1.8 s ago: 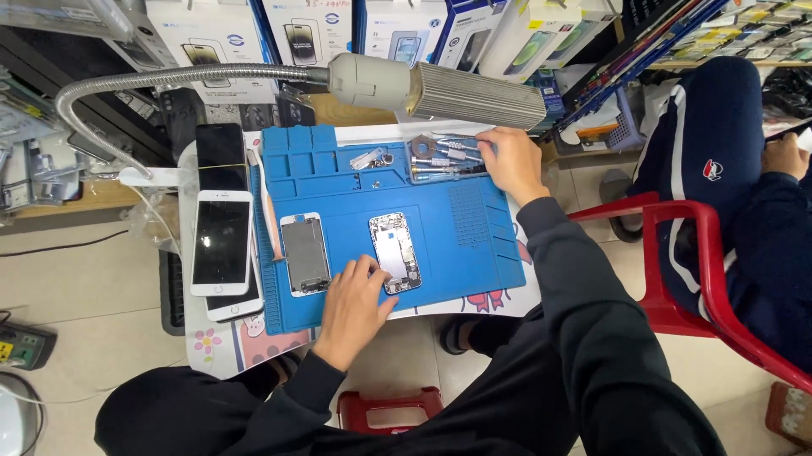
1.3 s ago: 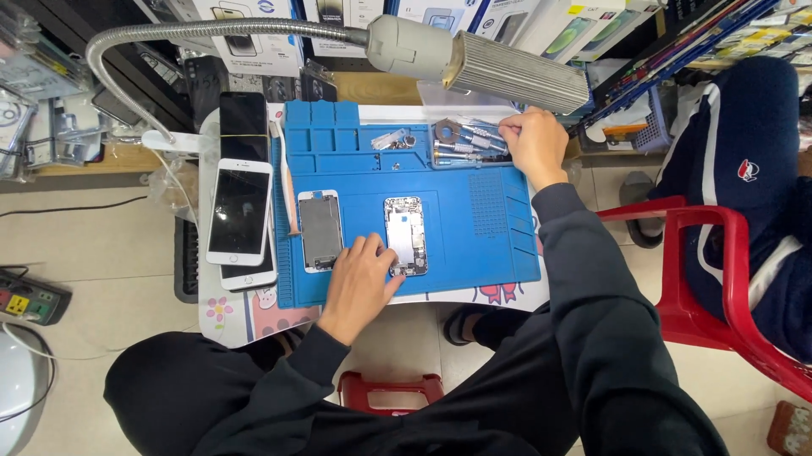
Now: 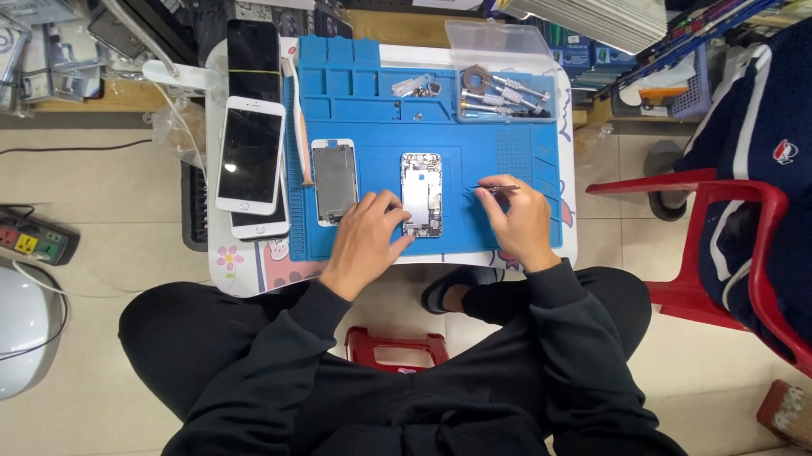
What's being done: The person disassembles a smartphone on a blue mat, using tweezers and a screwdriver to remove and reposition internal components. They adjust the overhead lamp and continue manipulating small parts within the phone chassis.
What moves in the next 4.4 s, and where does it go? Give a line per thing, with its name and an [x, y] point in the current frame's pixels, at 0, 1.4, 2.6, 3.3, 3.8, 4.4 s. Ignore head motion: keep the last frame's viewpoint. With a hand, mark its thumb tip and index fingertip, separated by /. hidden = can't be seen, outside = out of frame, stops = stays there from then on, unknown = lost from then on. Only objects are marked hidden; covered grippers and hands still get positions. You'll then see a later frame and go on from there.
metal tweezers: [492, 189] [457, 216] [445, 213] stops
right hand: [483, 186]/[480, 186] [443, 212]/[440, 213] [434, 209]/[431, 210] stops

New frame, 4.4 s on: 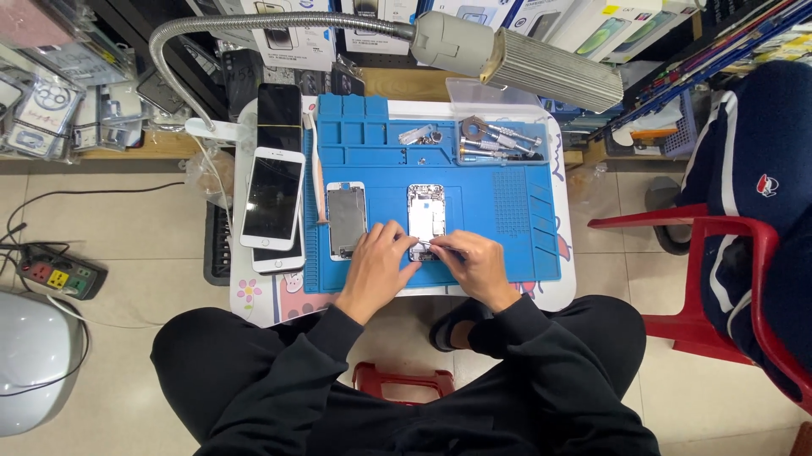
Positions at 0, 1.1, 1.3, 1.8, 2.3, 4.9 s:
metal tweezers: [444, 247] [443, 246] [449, 243] [443, 241] [478, 210] [472, 224]
left hand: [417, 262]/[414, 246] [416, 262]/[413, 243] [415, 260]/[413, 238] [415, 262]/[412, 236] [416, 258]/[413, 235] [217, 123]/[211, 122]
right hand: [437, 244]/[431, 246] [432, 242]/[429, 244] [438, 240]/[435, 242] [434, 240]/[428, 238] [475, 221]/[470, 208] unknown

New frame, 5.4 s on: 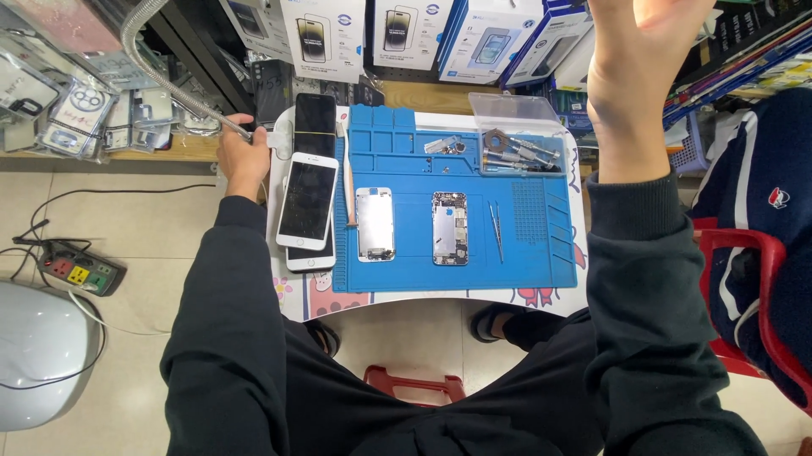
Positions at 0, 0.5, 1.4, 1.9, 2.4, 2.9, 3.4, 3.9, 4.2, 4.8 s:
metal tweezers: [496, 231] [496, 231] [496, 231] [496, 231] [499, 224] [517, 220] [514, 214] [486, 232] [475, 233] [470, 236]
gray gooseneck lamp: hidden [530, 8] [546, 65] stops
left hand: [261, 130]/[250, 123] [256, 128]/[252, 126] [258, 123]/[238, 119] [266, 125]/[224, 107] [378, 192]/[364, 207] [437, 250]/[435, 233] [445, 262]/[436, 233] [438, 263]/[434, 233] stops

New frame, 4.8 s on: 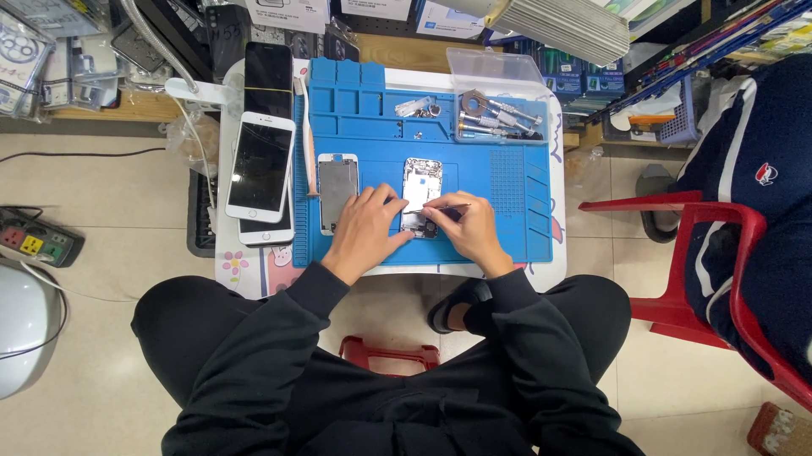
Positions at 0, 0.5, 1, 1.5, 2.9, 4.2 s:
metal tweezers: [440, 210] [447, 208] [446, 180] [447, 184] [441, 180] [438, 188]
tiny phone component: [411, 212] [410, 212] [405, 192] [404, 182] [413, 179] [411, 181]
left hand: [409, 234]/[405, 206] [403, 212]/[405, 211] [399, 197]/[402, 198] [395, 182]/[401, 181] [408, 180]/[410, 176] [408, 178]/[412, 169]
right hand: [425, 207]/[424, 209] [428, 207]/[427, 208] [437, 176]/[432, 169] [430, 185]/[427, 174] [415, 186]/[417, 181] [407, 187]/[416, 181]

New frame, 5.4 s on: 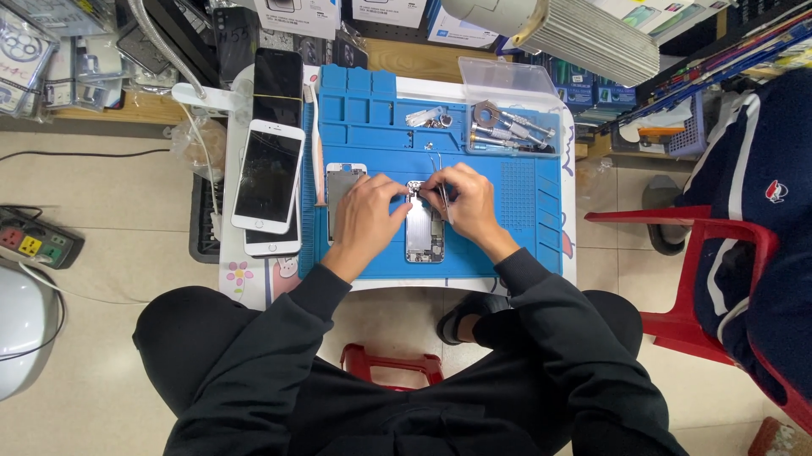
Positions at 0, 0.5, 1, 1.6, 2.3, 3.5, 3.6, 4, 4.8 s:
metal tweezers: [444, 193] [440, 191] [440, 189] [441, 189] [439, 190] [441, 191] [451, 188] [495, 193] [498, 202]
left hand: [405, 204]/[406, 193] [410, 230]/[407, 198] [409, 231]/[407, 198] [409, 231]/[406, 198] [410, 231]/[409, 197] [419, 230]/[412, 197] stops
right hand: [426, 189]/[430, 189] [423, 191]/[426, 189] [423, 192]/[425, 186] [422, 192]/[425, 186] [422, 192]/[424, 187] [421, 188]/[423, 183] [428, 179]/[427, 175] [483, 174]/[464, 177] [482, 207]/[479, 207]

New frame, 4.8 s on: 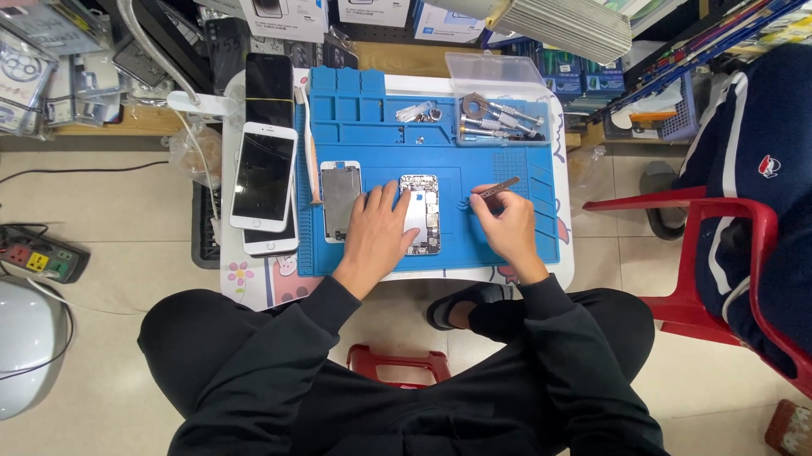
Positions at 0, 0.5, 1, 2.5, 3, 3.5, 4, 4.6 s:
metal tweezers: [491, 191] [482, 203] [481, 202] [460, 224] [473, 210] [470, 191] [470, 182] [463, 184]
left hand: [416, 229]/[408, 194] [421, 263]/[415, 202] [420, 259]/[420, 202] [413, 244]/[409, 208] [414, 246]/[404, 234] [418, 243]/[406, 234] [402, 187]/[402, 184] [396, 185]/[402, 185]
right hand: [475, 197]/[473, 197] [470, 203]/[468, 201] [471, 205]/[472, 200] [441, 228]/[440, 228] [444, 212]/[445, 211] [442, 192]/[442, 189] [451, 182]/[451, 182] [441, 183]/[440, 181]

